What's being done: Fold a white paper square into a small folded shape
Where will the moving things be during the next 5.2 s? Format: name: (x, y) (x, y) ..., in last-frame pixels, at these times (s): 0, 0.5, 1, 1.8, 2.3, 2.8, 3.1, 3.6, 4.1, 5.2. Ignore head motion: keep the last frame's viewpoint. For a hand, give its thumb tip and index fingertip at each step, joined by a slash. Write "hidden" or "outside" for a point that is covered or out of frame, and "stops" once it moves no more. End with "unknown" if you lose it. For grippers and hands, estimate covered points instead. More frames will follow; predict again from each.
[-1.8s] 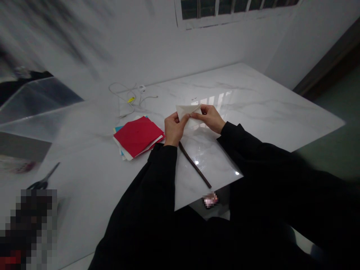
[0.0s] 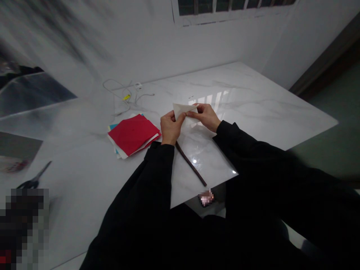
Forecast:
white folded paper square: (184, 112) (184, 111) (184, 111) (186, 114) (192, 105) (191, 108) (190, 109) (189, 118) (190, 123) (193, 118)
brown wooden stick: (188, 162) (188, 162) (188, 162) (188, 162) (184, 159) (174, 158) (172, 158) (172, 158) stops
left hand: (186, 113)/(184, 112) (186, 113)/(185, 112) (186, 113)/(184, 111) (185, 114)/(182, 110) (173, 123)/(169, 118) (179, 120)/(177, 114) (180, 116)/(179, 112) (184, 118)/(180, 113) (183, 118)/(182, 115) (186, 122)/(185, 119)
right hand: (185, 113)/(188, 112) (184, 114)/(187, 112) (185, 113)/(186, 110) (184, 115)/(187, 115) (191, 106)/(193, 105) (190, 109)/(190, 108) (189, 112)/(190, 109) (190, 121)/(188, 117) (190, 124)/(188, 121) (189, 119)/(191, 118)

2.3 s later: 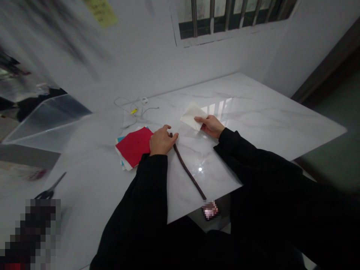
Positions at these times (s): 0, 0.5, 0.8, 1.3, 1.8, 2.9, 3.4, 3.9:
white folded paper square: (194, 117) (193, 120) (192, 121) (191, 130) (192, 134) (194, 130) (191, 133) (192, 130)
brown wooden stick: (186, 170) (177, 169) (174, 170) (174, 169) (173, 168) stops
left hand: (176, 134)/(172, 129) (182, 131)/(180, 125) (183, 128)/(181, 124) (186, 130)/(183, 125) (185, 130)/(184, 127) (188, 134)/(187, 130) (189, 135)/(188, 131) (190, 135)/(190, 130)
right hand: (193, 118)/(194, 117) (191, 121)/(192, 119) (191, 124)/(192, 121) (192, 132)/(190, 128) (192, 136)/(190, 132) (191, 131)/(192, 130) (192, 132)/(194, 130) (192, 133)/(190, 129)

